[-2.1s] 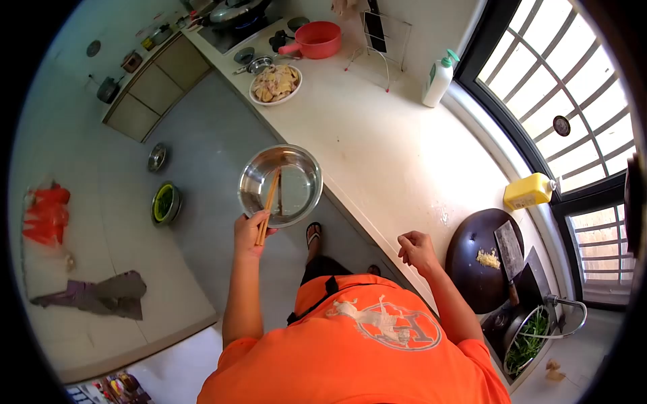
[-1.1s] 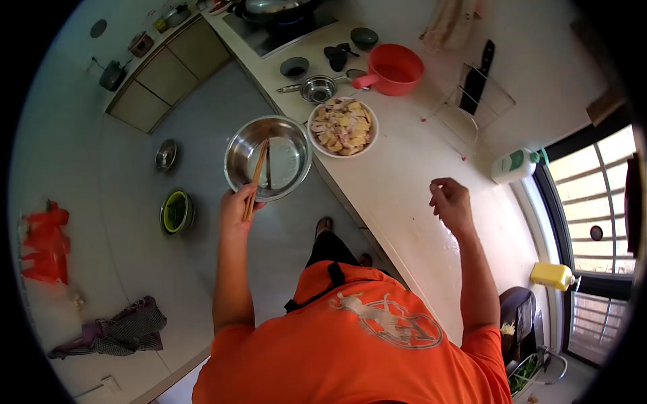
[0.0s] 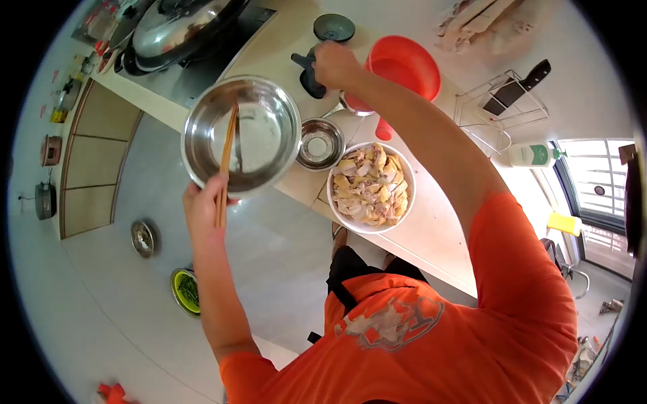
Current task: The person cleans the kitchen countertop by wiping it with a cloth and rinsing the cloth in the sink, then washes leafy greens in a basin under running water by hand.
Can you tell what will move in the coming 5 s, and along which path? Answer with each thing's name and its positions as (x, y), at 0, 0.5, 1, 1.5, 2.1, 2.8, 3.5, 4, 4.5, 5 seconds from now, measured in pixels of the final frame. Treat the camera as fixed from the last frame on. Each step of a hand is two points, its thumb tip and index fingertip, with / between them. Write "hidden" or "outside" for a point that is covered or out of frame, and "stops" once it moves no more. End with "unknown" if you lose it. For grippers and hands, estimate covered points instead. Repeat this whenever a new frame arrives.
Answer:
steel mixing bowl: (242, 134) (280, 64) (286, 64) (296, 62) (296, 62) (296, 62) hidden hidden hidden hidden
wooden chopsticks: (226, 165) (255, 77) (264, 77) (282, 78) (282, 78) hidden hidden hidden hidden hidden
gray and green cloth: (310, 73) (509, 152) (518, 252) (511, 264) (514, 314) (506, 350) (516, 361) (531, 350) (542, 338) (548, 335)
left hand: (221, 172)/(218, 174) (255, 72)/(253, 76) (262, 74)/(259, 80) (412, 130)/(410, 117) (459, 211)/(452, 184) (510, 284)/(517, 260) (514, 299)/(522, 283) (514, 292)/(519, 281) (513, 292)/(519, 283) (517, 304)/(518, 302)
right hand: (321, 71)/(321, 63) (556, 162)/(561, 161) (541, 256)/(541, 259) (529, 271)/(528, 273) (523, 321)/(523, 322) (508, 358)/(509, 359) (515, 365)/(515, 367) (531, 353)/(531, 354) (543, 340)/(543, 340) (550, 335)/(550, 336)

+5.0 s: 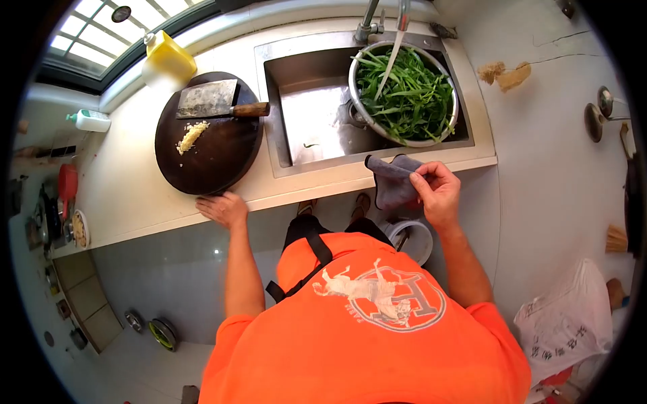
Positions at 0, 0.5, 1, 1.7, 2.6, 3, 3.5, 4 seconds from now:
gray and green cloth: (393, 181) (437, 177) (483, 158) (451, 88) (369, 32) (386, 61) (344, 80) (312, 83)
curved chrome faucet: (384, 14) (384, 14) (384, 14) (384, 14) outside outside stops
left hand: (222, 193)/(200, 195) (335, 138)/(307, 134) (304, 102)/(312, 113) (311, 123)/(314, 126) (309, 107)/(313, 109) (313, 77)/(316, 79) (318, 59)/(324, 67) (303, 77)/(298, 77)
right hand: (412, 175)/(417, 175) (452, 169)/(456, 168) (516, 150)/(514, 141) (457, 61)/(446, 60) (356, 5)/(355, 8) (390, 34)/(377, 40) (348, 68)/(344, 67) (313, 73)/(312, 69)

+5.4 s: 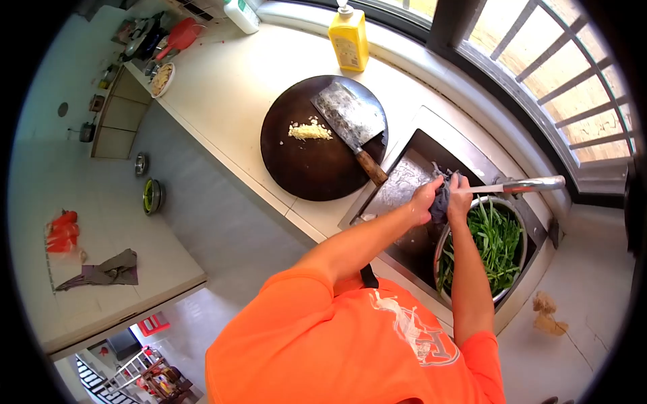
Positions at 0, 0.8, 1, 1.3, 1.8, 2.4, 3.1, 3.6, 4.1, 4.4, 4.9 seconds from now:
gray and green cloth: (441, 198) (435, 198) (427, 197) (439, 199) (432, 185) (436, 195) (444, 189) (422, 215) (428, 236) (427, 237) (350, 217)
left hand: (439, 176)/(450, 184) (425, 182)/(439, 197) (428, 172)/(435, 185) (435, 175)/(444, 181) (435, 173)/(439, 183) (442, 169)/(452, 175) (455, 195)/(447, 167) (449, 181)/(440, 199) (431, 213)/(427, 220) (425, 236)/(427, 227) (334, 211)/(335, 187)
right hand: (455, 174)/(454, 182) (441, 190)/(445, 185) (413, 198)/(419, 206) (454, 180)/(457, 188) (446, 180)/(439, 189) (467, 200)/(466, 200) (527, 189)/(535, 180) (508, 202)/(517, 198) (438, 232)/(424, 225) (423, 240)/(420, 239) (368, 221)/(380, 216)

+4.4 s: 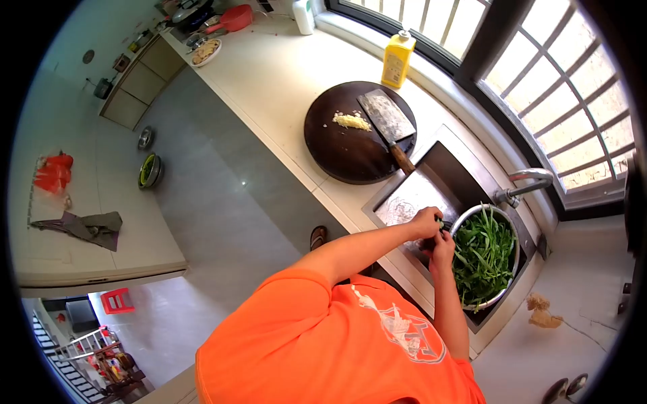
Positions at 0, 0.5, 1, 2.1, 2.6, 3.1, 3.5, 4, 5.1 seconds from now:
gray and green cloth: (441, 226) (390, 186) (286, 114) (234, 49) (246, 39) (253, 39) (241, 39) (270, 28) (257, 36)
wire knife rack: hidden hidden (268, 11) (268, 11) (268, 11) (265, 10) (260, 5) (260, 18) (253, 0)
left hand: (439, 224)/(440, 219) (375, 180)/(379, 160) (265, 115)/(271, 110) (240, 48)/(234, 42) (257, 35)/(249, 31) (259, 40)/(261, 31) (250, 36)/(244, 32) (280, 25)/(281, 15) (261, 28)/(264, 25)
right hand: (438, 227)/(434, 228) (408, 187)/(416, 187) (298, 105)/(307, 103) (257, 24)/(269, 14) outside outside outside outside outside

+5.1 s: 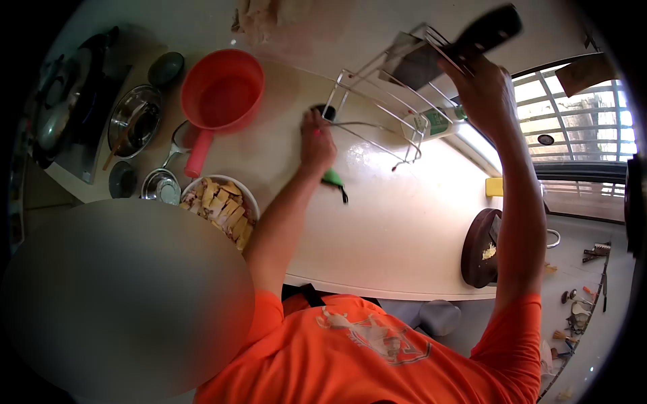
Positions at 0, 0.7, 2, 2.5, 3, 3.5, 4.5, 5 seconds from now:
gray and green cloth: (326, 149) (359, 68) (336, 194) (326, 198) (355, 185) (405, 118) (381, 116) (448, 202)
wire knife rack: (389, 103) (429, 198) (367, 104) (334, 101) stops
black-handled cleaver: (445, 50) (495, 189) (402, 53) (333, 45) (326, 56) stops
white and green pump bottle: (432, 122) (432, 122) (432, 122) (432, 122) (432, 122) (480, 159) (488, 271) (487, 277)
left hand: (328, 129)/(321, 114) (357, 58)/(343, 53) (358, 227)/(365, 204) (342, 222)/(339, 198) (370, 209)/(365, 188) (399, 88)/(390, 96) (401, 106)/(392, 107) (461, 221)/(458, 215)
right hand: (437, 58)/(450, 61) (493, 196)/(498, 196) (411, 55)/(427, 60) (334, 55)/(358, 51) (454, 85)/(468, 78) (511, 152)/(509, 158) (516, 279)/(516, 282) (516, 283)/(516, 287)

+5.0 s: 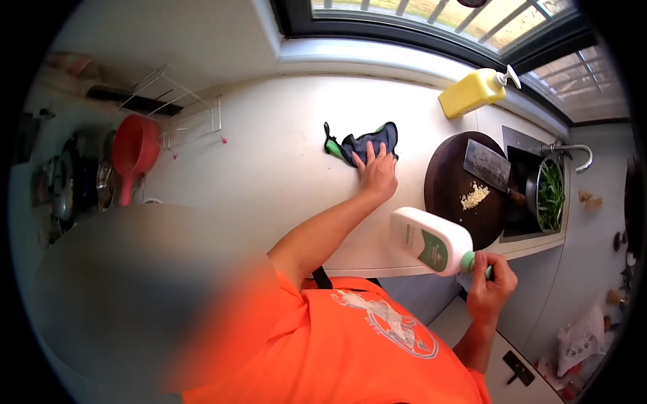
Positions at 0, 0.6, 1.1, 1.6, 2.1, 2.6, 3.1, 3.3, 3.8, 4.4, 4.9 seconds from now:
gray and green cloth: (364, 144) (291, 196) (238, 195) (250, 188) (267, 159) (314, 151) (242, 204) (227, 207) (244, 234) (301, 215) (228, 182)
white and green pump bottle: (435, 241) (308, 101) (251, 82) stops
left hand: (392, 163)/(390, 157) (271, 182)/(285, 195) (216, 180)/(233, 178) (223, 164)/(241, 163) (268, 162)/(258, 147) (346, 160)/(334, 128) (261, 217)/(254, 188) (253, 215)/(233, 186) (257, 247)/(242, 222) (306, 231)/(305, 207) (241, 195)/(232, 171)
right hand: (479, 253)/(481, 259) (296, 79)/(316, 70) (223, 67)/(230, 48) (269, 180)/(262, 181) (304, 173)/(312, 160) (344, 232)/(349, 223) (367, 249)/(369, 244) (360, 262)/(362, 258) (336, 278)/(337, 277) (330, 292)/(332, 292) (311, 294)/(312, 293)

